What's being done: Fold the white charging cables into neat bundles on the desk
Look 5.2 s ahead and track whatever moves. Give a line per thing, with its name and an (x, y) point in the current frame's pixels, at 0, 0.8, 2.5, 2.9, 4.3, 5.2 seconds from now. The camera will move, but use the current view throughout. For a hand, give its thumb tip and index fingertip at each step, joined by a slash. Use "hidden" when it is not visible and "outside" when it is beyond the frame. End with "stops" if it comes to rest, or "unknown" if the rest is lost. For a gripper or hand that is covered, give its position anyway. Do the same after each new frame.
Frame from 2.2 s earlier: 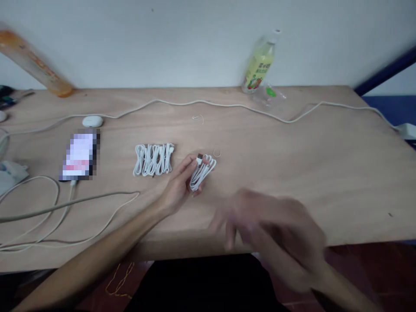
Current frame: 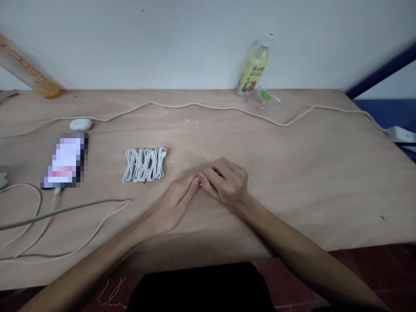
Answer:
left hand: (201, 179)/(198, 196) (199, 181)/(197, 192) (198, 179)/(194, 189) (199, 180)/(202, 186) (198, 180)/(199, 192) (196, 179)/(197, 190)

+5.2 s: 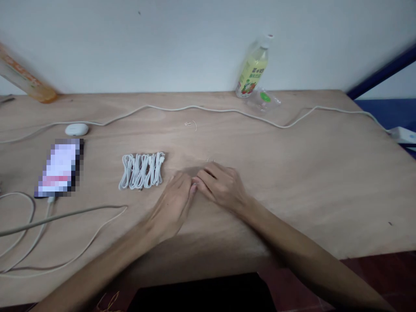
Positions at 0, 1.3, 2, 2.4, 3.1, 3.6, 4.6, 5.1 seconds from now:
left hand: (196, 185)/(197, 197) (199, 190)/(196, 198) (198, 193)/(201, 200) (198, 189)/(198, 192) (197, 189)/(198, 198) (202, 194)/(200, 214) (198, 188)/(193, 192) (201, 189)/(194, 191)
right hand: (195, 176)/(198, 182) (198, 171)/(200, 187) (197, 177)/(201, 189) (197, 170)/(199, 185) (193, 179)/(195, 184) (195, 185)/(207, 195) (198, 176)/(203, 192) (196, 172)/(205, 191)

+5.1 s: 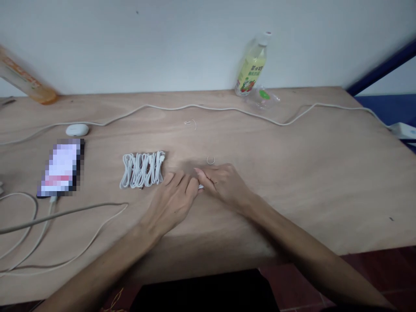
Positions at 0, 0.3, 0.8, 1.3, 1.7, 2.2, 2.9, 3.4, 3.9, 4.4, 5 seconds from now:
white charging cable: (200, 186) (201, 187) (203, 180) (188, 164) (181, 159) (188, 163) (192, 166) (193, 166) (191, 168) (194, 173) (197, 170)
white twist tie: (211, 161) (211, 161) (209, 160) (207, 159) (195, 163) (190, 171) (190, 174) (189, 173) (188, 174) (191, 181) (193, 177)
left hand: (201, 187)/(194, 189) (202, 187)/(196, 190) (199, 187)/(196, 196) (189, 166)/(183, 187) (181, 160)/(176, 182) (188, 167)/(179, 187) (191, 170)/(192, 189) (193, 173)/(189, 191) (194, 172)/(183, 194) (194, 175)/(181, 203) (193, 173)/(196, 184)
right hand: (196, 170)/(205, 189) (193, 171)/(202, 190) (209, 152)/(199, 172) (210, 161)/(207, 165) (200, 161)/(199, 167) (195, 168)/(193, 174) (194, 171)/(192, 176) (196, 173)/(192, 177) (191, 173)/(203, 160) (190, 178)/(192, 144) (192, 173)/(201, 151)

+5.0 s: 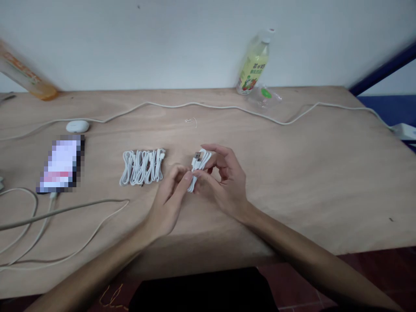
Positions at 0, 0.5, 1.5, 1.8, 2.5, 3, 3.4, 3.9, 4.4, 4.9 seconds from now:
white charging cable: (198, 168) (198, 167) (189, 165) (189, 164) (189, 163) (191, 164) (189, 164) (195, 162) (190, 168) (190, 169)
left hand: (193, 171)/(196, 181) (196, 177)/(198, 172) (190, 170)/(194, 166) (191, 169)/(192, 165) (184, 171)/(191, 162) (190, 172)/(194, 162) (188, 171)/(191, 162) (192, 170)/(195, 165) (196, 168)/(197, 170) (198, 170)/(195, 169)
right hand: (192, 170)/(201, 149) (193, 167)/(203, 151) (187, 174)/(198, 149) (191, 175)/(192, 171) (192, 171)/(190, 178) (194, 170)/(196, 177) (192, 172)/(191, 177) stops

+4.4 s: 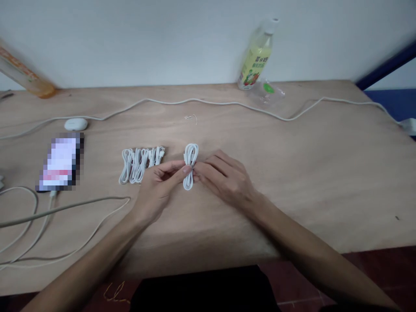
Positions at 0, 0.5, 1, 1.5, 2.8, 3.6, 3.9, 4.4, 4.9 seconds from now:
white charging cable: (190, 166) (190, 167) (189, 166) (191, 165) (190, 168) (201, 176) (195, 165) (192, 167) (199, 169)
left hand: (196, 166)/(197, 168) (198, 168)/(195, 167) (198, 167)/(193, 166) (193, 170)/(191, 167) (193, 168)/(196, 168) (189, 178)/(200, 169) (180, 159)/(192, 167) (195, 168)/(195, 168) (192, 175)/(200, 170)
right hand: (198, 171)/(191, 176) (194, 172)/(191, 178) (196, 169)/(190, 176) (197, 167)/(191, 174) (200, 172)/(192, 180) (193, 167)/(201, 179) (204, 164)/(198, 174) (201, 168)/(194, 177) (196, 169)/(200, 176)

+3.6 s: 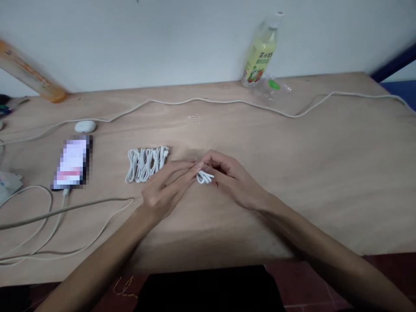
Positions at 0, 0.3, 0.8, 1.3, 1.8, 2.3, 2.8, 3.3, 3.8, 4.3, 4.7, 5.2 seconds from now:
white charging cable: (204, 175) (198, 164) (195, 166) (202, 168) (195, 163) (194, 163) (195, 165) (198, 167) (200, 170) (201, 171) (199, 169) (195, 165)
white twist tie: (198, 165) (199, 164) (197, 167) (199, 168) (202, 168) (201, 167) (201, 168) (202, 170) (204, 174) (204, 175) (203, 172) (199, 168)
left hand: (192, 177)/(203, 168) (183, 158)/(196, 166) (198, 167)/(198, 167) (196, 174)/(203, 169) (199, 168)/(196, 164) (198, 169)/(195, 165) (196, 171)/(198, 167) (199, 171)/(198, 170) (200, 175)/(200, 172) (204, 175)/(201, 176) (201, 172)/(199, 172) (198, 168)/(195, 162)
right hand: (196, 166)/(205, 178) (207, 163)/(202, 173) (205, 167)/(197, 176) (199, 168)/(203, 175) (204, 161)/(209, 175) (201, 160)/(207, 171) (200, 162)/(206, 175) (199, 165)/(205, 176) (204, 169)/(208, 176) (201, 171)/(208, 178) (202, 167)/(208, 179) (197, 165)/(209, 182)

